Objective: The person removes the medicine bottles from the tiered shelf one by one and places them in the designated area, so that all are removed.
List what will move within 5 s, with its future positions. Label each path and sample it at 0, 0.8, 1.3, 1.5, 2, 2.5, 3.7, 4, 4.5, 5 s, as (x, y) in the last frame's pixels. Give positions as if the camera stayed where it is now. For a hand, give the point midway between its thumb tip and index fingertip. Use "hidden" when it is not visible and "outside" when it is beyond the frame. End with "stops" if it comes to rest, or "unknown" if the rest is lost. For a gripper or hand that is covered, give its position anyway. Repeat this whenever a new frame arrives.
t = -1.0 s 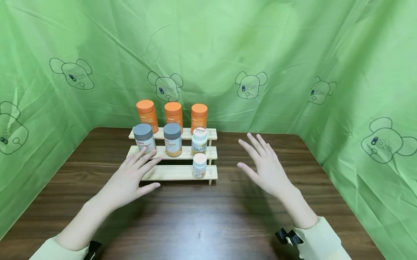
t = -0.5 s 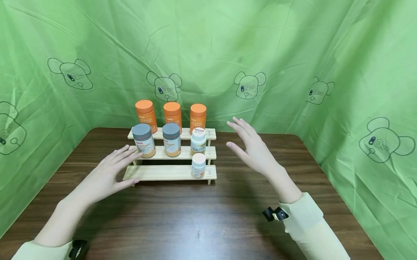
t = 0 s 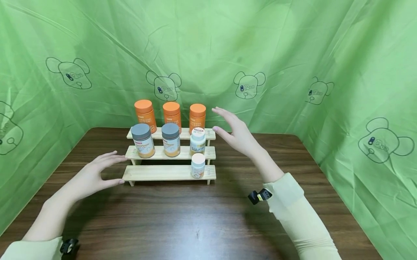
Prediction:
orange medicine bottle: (197, 118) (197, 118) (197, 118) (197, 118) (197, 118) (198, 117) (221, 121) (227, 122) (233, 126) (234, 130)
right hand: (212, 119) (200, 110) (197, 110) (198, 110) (196, 109) (197, 108) (222, 109) (229, 111) (236, 116) (237, 122)

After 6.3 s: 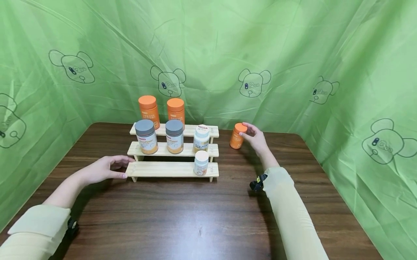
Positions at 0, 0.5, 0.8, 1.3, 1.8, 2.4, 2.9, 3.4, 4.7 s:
right hand: (241, 128) (242, 127) (244, 125) (245, 120) (242, 113) (233, 104) (215, 97) (197, 94) (172, 103)

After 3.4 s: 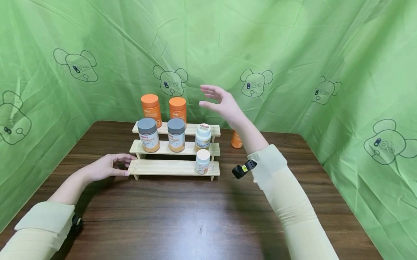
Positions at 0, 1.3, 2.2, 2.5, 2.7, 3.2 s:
orange medicine bottle: (178, 112) (178, 112) (180, 109) (186, 106) (191, 104) (205, 99)
right hand: (199, 93) (174, 102) (176, 97) (183, 93) (188, 91) (203, 86)

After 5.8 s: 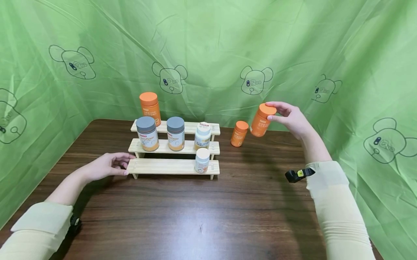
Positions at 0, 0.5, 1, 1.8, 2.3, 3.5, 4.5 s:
orange medicine bottle: (263, 120) (262, 128) (259, 132) (255, 136) stops
right hand: (267, 110) (265, 119) (262, 125) (258, 129) (257, 129) (262, 117) (250, 100)

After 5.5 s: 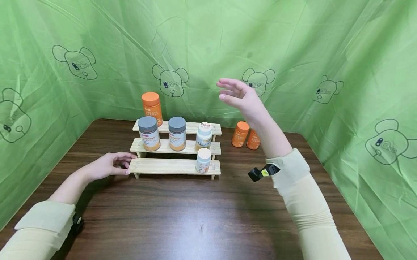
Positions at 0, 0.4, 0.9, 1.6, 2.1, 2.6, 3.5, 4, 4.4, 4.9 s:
large orange medicine bottle: (152, 109) (152, 109) (152, 109) (152, 109) (152, 109) (152, 109) (152, 109) (153, 110) (155, 110) (159, 104)
right hand: (218, 88) (200, 88) (178, 92) (160, 95) (152, 97) (153, 97) (149, 99) (149, 100) (150, 101) (155, 94)

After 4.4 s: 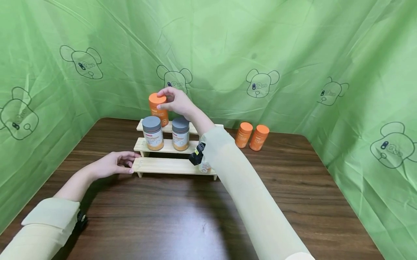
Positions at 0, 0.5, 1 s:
large orange medicine bottle: (159, 110) (163, 104) (173, 97)
right hand: (155, 101) (159, 94) (169, 85)

